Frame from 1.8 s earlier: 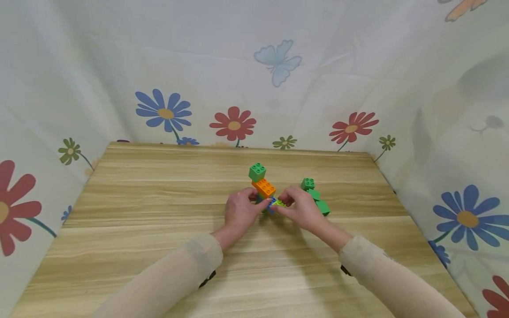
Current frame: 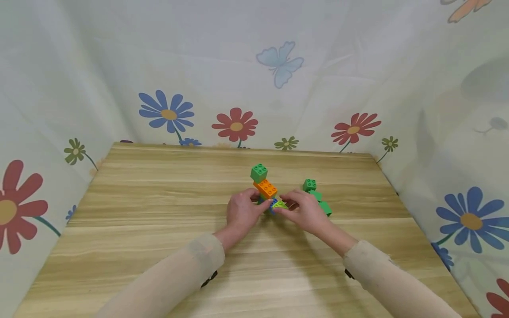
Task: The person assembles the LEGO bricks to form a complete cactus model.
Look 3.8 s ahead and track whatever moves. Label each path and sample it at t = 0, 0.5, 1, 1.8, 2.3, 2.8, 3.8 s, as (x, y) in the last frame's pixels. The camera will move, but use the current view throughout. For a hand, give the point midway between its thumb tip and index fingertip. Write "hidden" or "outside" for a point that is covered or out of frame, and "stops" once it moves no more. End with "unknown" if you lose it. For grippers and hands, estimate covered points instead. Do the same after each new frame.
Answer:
right hand: (272, 204) (299, 197) (315, 197) (316, 201) (313, 205) stops

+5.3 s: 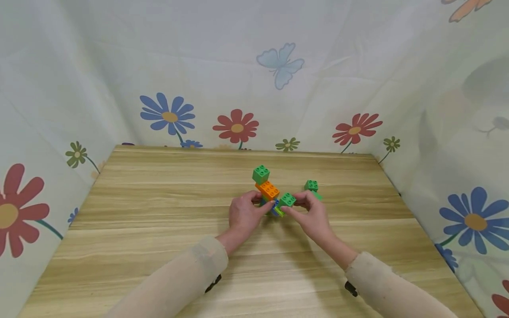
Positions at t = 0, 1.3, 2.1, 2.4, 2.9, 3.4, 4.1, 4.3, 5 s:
right hand: (281, 202) (279, 207) (279, 210) (279, 211) (278, 212) (295, 202) (309, 190) (308, 192) (305, 197)

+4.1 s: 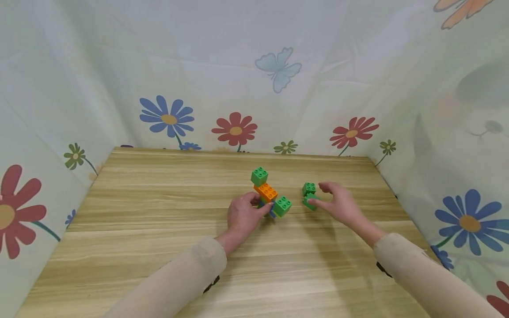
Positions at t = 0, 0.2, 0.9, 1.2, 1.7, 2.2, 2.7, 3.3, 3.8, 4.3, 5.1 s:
green square LEGO brick: (310, 201) (311, 202) (312, 200) (311, 200) (307, 200) (295, 186) (278, 181) (273, 183) (272, 186) stops
right hand: (307, 192) (306, 194) (303, 199) (302, 200) (299, 197) (290, 185) (275, 181) (270, 184) (270, 189) (269, 190) (270, 194)

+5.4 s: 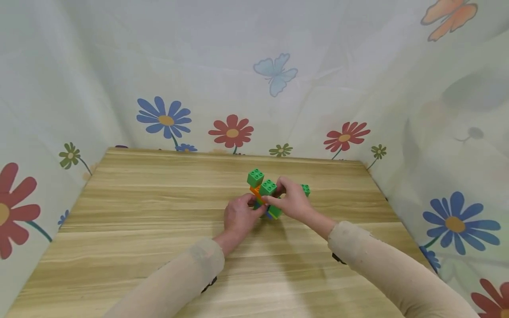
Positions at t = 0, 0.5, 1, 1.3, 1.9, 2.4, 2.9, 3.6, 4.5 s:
green square LEGO brick: (306, 190) (306, 190) (306, 190) (306, 190) (306, 190) (304, 190) (303, 189) (300, 188) (284, 175)
right hand: (265, 195) (267, 190) (290, 177) (298, 173) (298, 181) (297, 187) (297, 189) (296, 184) (280, 172)

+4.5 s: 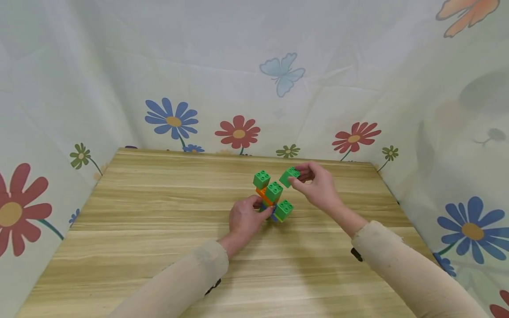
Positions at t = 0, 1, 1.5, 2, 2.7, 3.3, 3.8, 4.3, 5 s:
green square LEGO brick: (289, 178) (277, 181) stops
left hand: (265, 204) (264, 204) (264, 204) (264, 204) (264, 204) (255, 202) (251, 188) (253, 180) (252, 182)
right hand: (287, 174) (274, 182) (274, 184) (273, 184) (273, 184) (273, 182) (277, 182) (291, 190) (287, 206)

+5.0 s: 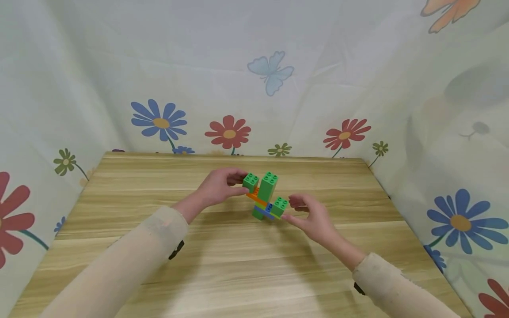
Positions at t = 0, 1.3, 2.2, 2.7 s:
multicolored LEGO cactus assembly: (262, 201) (258, 199) (252, 203) (250, 206)
lime green LEGO plate: (276, 216) (275, 211) (269, 209) (267, 210)
green square LEGO brick: (279, 208) (276, 201) (268, 201) (266, 203)
green square LEGO brick: (266, 193) (261, 188) (251, 191) (249, 195)
green square LEGO brick: (270, 180) (264, 172) (250, 178) (248, 183)
left hand: (244, 183) (239, 181) (229, 192) (228, 196)
right hand: (280, 206) (276, 198) (268, 198) (265, 200)

